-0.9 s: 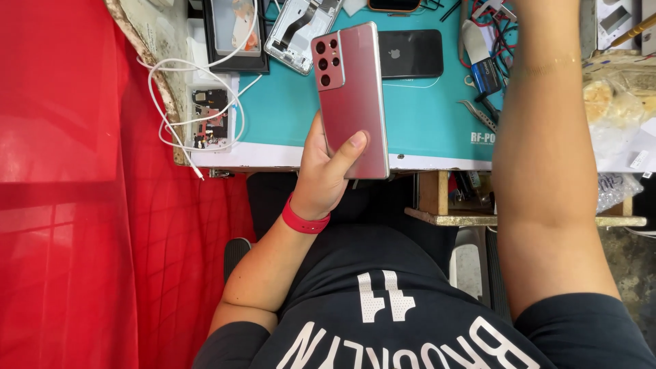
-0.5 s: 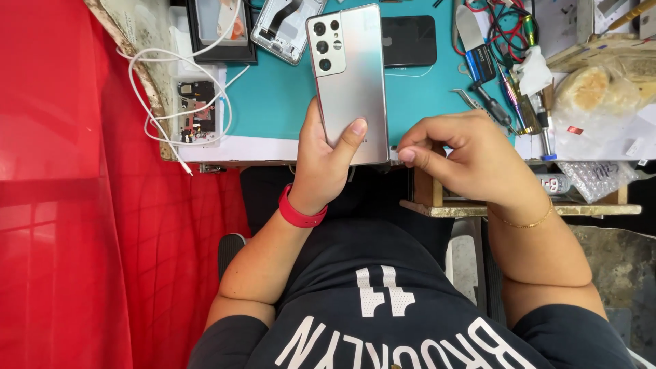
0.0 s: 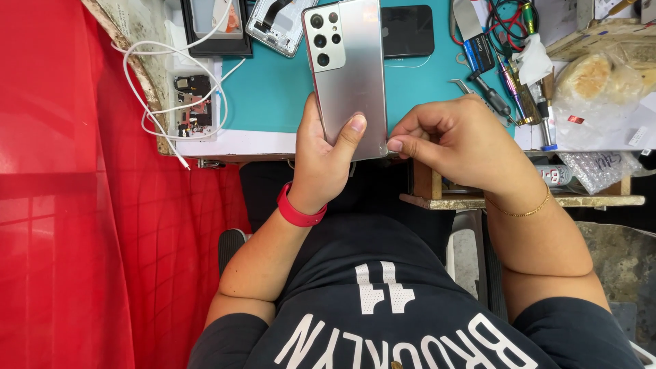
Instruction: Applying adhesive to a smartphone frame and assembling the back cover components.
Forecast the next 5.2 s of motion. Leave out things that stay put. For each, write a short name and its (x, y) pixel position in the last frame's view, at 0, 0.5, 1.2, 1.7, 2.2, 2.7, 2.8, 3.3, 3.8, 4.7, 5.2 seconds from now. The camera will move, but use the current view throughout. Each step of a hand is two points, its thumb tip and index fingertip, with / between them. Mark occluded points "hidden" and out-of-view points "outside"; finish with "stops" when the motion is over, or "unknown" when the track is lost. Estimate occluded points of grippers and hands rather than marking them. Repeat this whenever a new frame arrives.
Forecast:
silver smartphone: (346, 80) (342, 79) (329, 83) (344, 97) (367, 107) (366, 92) (386, 104) (431, 81) (425, 88) (428, 96) (424, 91)
left hand: (359, 115)/(347, 87) (356, 113)/(342, 88) (356, 120)/(333, 94) (352, 125)/(350, 100) (372, 137)/(374, 110) (373, 124)/(368, 100) (375, 137)/(375, 119) (394, 130)/(399, 103) (413, 188)/(412, 151) (387, 184)/(393, 158) (397, 181)/(400, 153)
right hand: (390, 143)/(394, 146) (380, 141)/(387, 140) (377, 151)/(381, 140) (389, 167)/(385, 178) (389, 179)/(385, 197) (380, 160)/(388, 135) (408, 141)/(427, 84) (423, 122)/(430, 68) (472, 86)/(398, 67) (484, 87)/(386, 76) (480, 82)/(385, 66)

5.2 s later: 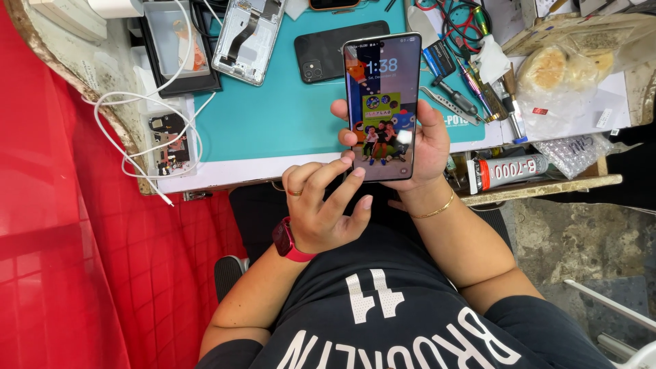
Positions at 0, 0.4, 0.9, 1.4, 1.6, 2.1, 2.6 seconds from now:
silver smartphone: (382, 108) (366, 84) (332, 124) (309, 143) (309, 150) (313, 152) (316, 159)
left hand: (368, 195)/(366, 169) (361, 141)/(347, 96) (309, 115)/(306, 98) (284, 107)/(288, 108) (289, 110)/(290, 108) (293, 111)/(297, 107) (305, 118)/(305, 116)
right hand: (432, 93)/(343, 88) (396, 88)/(366, 55) (352, 120)/(347, 117) (359, 32)/(362, 46) (363, 9)/(368, 22) outside unknown

